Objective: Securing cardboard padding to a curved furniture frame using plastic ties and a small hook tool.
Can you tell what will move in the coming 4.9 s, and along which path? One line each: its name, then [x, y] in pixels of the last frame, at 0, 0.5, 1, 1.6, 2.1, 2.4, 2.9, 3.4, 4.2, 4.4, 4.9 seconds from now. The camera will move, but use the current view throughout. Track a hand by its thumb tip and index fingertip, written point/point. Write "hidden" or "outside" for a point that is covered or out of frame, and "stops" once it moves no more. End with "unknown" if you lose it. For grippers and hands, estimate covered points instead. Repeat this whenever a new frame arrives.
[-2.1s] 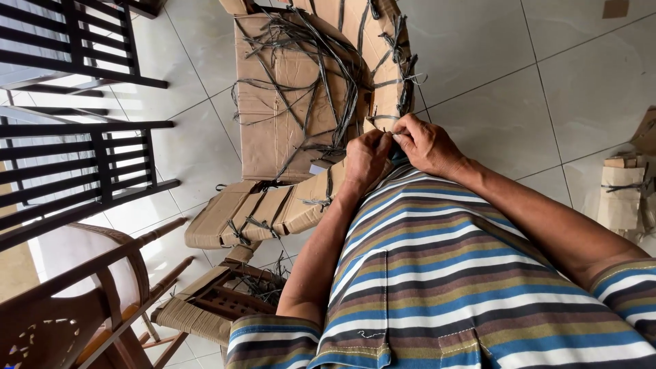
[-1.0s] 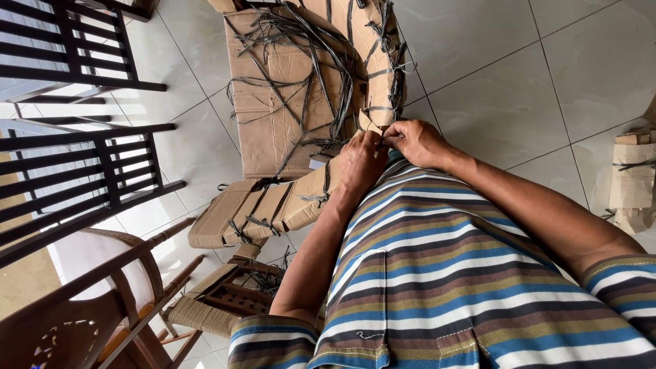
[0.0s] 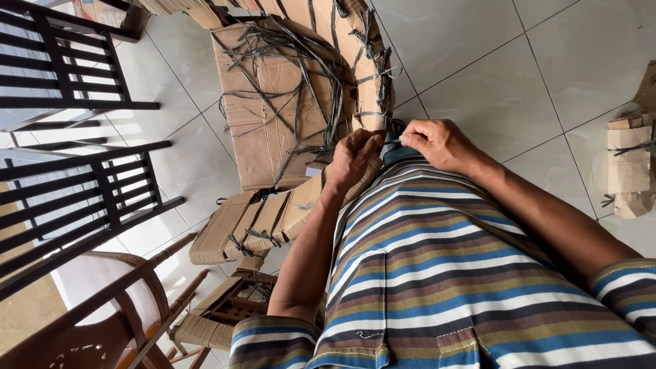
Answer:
dark plastic tie strip: [391, 141] [372, 131] [370, 133] [370, 130] [370, 128] [368, 131] [373, 133] [374, 134] [371, 133] [372, 132] [373, 140]
left hand: [379, 138]/[382, 141] [383, 145]/[382, 144] [383, 143]/[381, 144] [373, 137]/[373, 135] [376, 144]/[364, 131] [379, 144]/[365, 132] [379, 144]/[370, 135] [377, 146]/[370, 139] [380, 148]/[377, 147] [380, 147]/[375, 151] [370, 152]/[366, 155]
right hand: [401, 136]/[406, 144] [385, 119]/[379, 120] [381, 133]/[374, 135] [379, 141]/[379, 139] [378, 137]/[379, 134] [377, 138]/[377, 138] [379, 141]/[381, 140] [380, 140]/[380, 142] [380, 139]/[379, 143] [380, 139]/[379, 142] [390, 133]/[397, 137]

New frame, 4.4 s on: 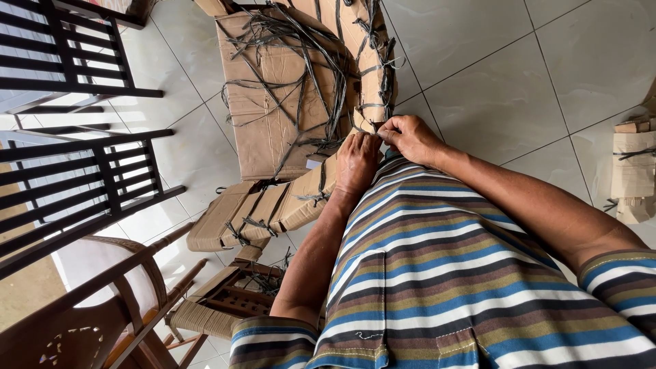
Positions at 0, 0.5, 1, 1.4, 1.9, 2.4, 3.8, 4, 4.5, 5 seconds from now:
dark plastic tie strip: [373, 125] [373, 133] [362, 135] stops
dark plastic tie strip: hidden hidden hidden hidden hidden hidden [309, 149] [300, 149] [260, 151] [309, 185]
left hand: [380, 139]/[375, 143] [370, 144]/[366, 147] [307, 191]/[300, 199] [295, 186]/[296, 199] [292, 189]/[295, 201] [290, 190]/[291, 200] [274, 194]/[275, 200] [277, 196]/[277, 202] [284, 197]/[279, 198] [330, 188]/[331, 195]
right hand: [381, 132]/[380, 135] [391, 126]/[398, 130] [422, 115]/[419, 114] [356, 129]/[355, 130] [342, 145]/[341, 142] [341, 143]/[340, 140] [321, 157]/[321, 151] [308, 154]/[312, 150] [266, 156]/[276, 154] [293, 175]/[303, 178]

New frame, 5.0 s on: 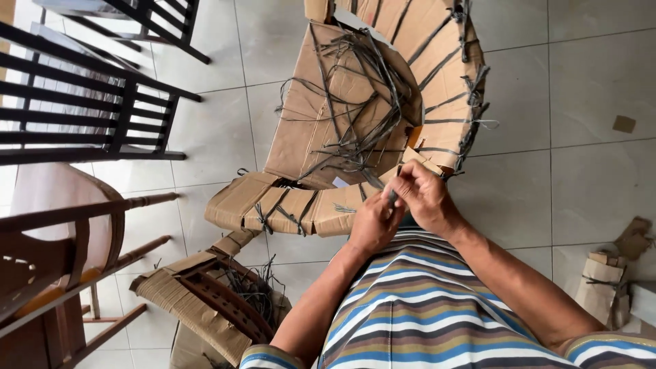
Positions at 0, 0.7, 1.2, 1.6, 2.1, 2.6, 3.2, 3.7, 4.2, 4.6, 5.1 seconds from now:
dark plastic tie strip: [387, 193] [391, 190] [512, 219] [424, 209] [379, 206] [373, 178] [365, 161] [403, 176] [403, 190] [412, 195] [408, 188]
left hand: [400, 204]/[396, 211] [300, 146]/[327, 160] [416, 180]/[421, 186] [389, 172]/[388, 179] [383, 187]/[381, 189] [380, 176]/[373, 184] [353, 140]/[357, 146] [404, 183]/[404, 187] [413, 207]/[410, 211] [419, 202]/[413, 214] [418, 198]/[408, 210]
right hand: [390, 177]/[394, 183] [474, 220]/[474, 229] [446, 208]/[455, 180] [441, 209]/[433, 211] [418, 210]/[414, 221] [399, 212]/[397, 223] [404, 214]/[402, 226] [415, 215]/[415, 225] [420, 194]/[422, 203] [429, 181]/[427, 184] [423, 191]/[423, 192]

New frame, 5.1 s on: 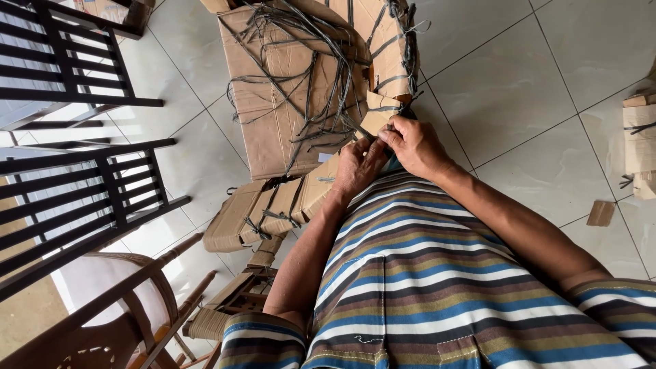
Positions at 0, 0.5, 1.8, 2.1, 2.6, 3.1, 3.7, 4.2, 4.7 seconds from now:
dark plastic tie strip: [369, 135] [380, 137] [371, 143] [372, 149] [372, 144] [370, 146] [372, 142] [374, 143] [363, 153]
left hand: [384, 141]/[383, 157] [380, 136]/[379, 143] [370, 121]/[373, 131] [370, 117]/[364, 114] [378, 164]/[373, 153] [376, 160]/[371, 163] [363, 165]/[358, 171] [356, 168]/[355, 171] [362, 164]/[361, 167]
right hand: [382, 132]/[383, 133] [408, 132]/[409, 133] [379, 156]/[384, 158] [373, 159]/[372, 159] [375, 152]/[373, 158] [379, 152]/[378, 156] [386, 146]/[385, 150] [393, 150]/[393, 153] [379, 166]/[381, 171]

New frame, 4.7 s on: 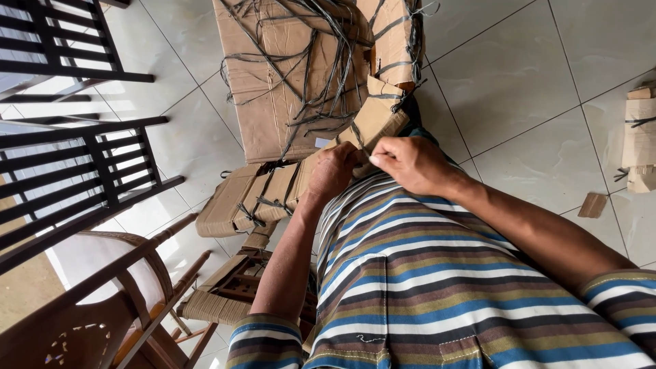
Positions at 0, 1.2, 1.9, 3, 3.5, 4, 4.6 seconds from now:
dark plastic tie strip: [362, 144] [371, 148] [369, 142] [385, 147] [407, 153] [365, 134] [359, 132]
left hand: [360, 154]/[359, 157] [367, 155]/[364, 157] [358, 149]/[357, 155] [376, 143]/[383, 146] [383, 149]/[386, 143] [387, 148]/[381, 148] [382, 140]/[380, 140]
right hand: [378, 159]/[379, 164] [393, 164]/[395, 171] [433, 147]/[433, 151] [446, 141]/[448, 146] [443, 155]/[446, 162] [385, 110]/[384, 111] [383, 136]/[379, 138]

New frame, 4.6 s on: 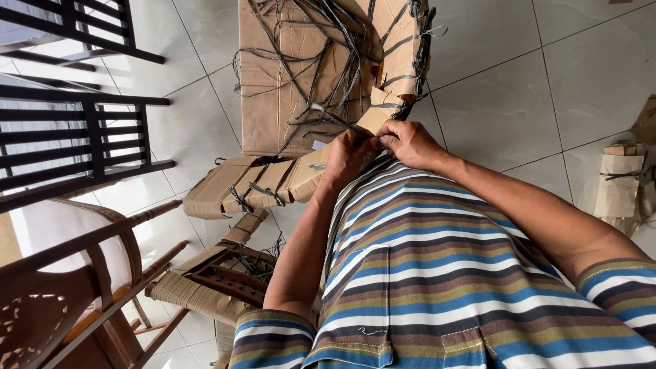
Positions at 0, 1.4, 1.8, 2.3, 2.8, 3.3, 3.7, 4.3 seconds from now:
dark plastic tie strip: [359, 130] [363, 131] [367, 138] stops
left hand: [380, 141]/[378, 142] [375, 145]/[361, 127] [373, 145]/[362, 126] [371, 146]/[366, 135] [374, 156]/[369, 150] [376, 154]/[372, 157] [368, 164]/[365, 161] [359, 210]/[357, 211]
right hand: [381, 138]/[377, 139] [376, 136]/[374, 136] [375, 141]/[376, 140] [375, 142]/[377, 144] [374, 146]/[375, 151] [375, 143]/[378, 146] [381, 137]/[390, 135] [390, 124]/[393, 129]

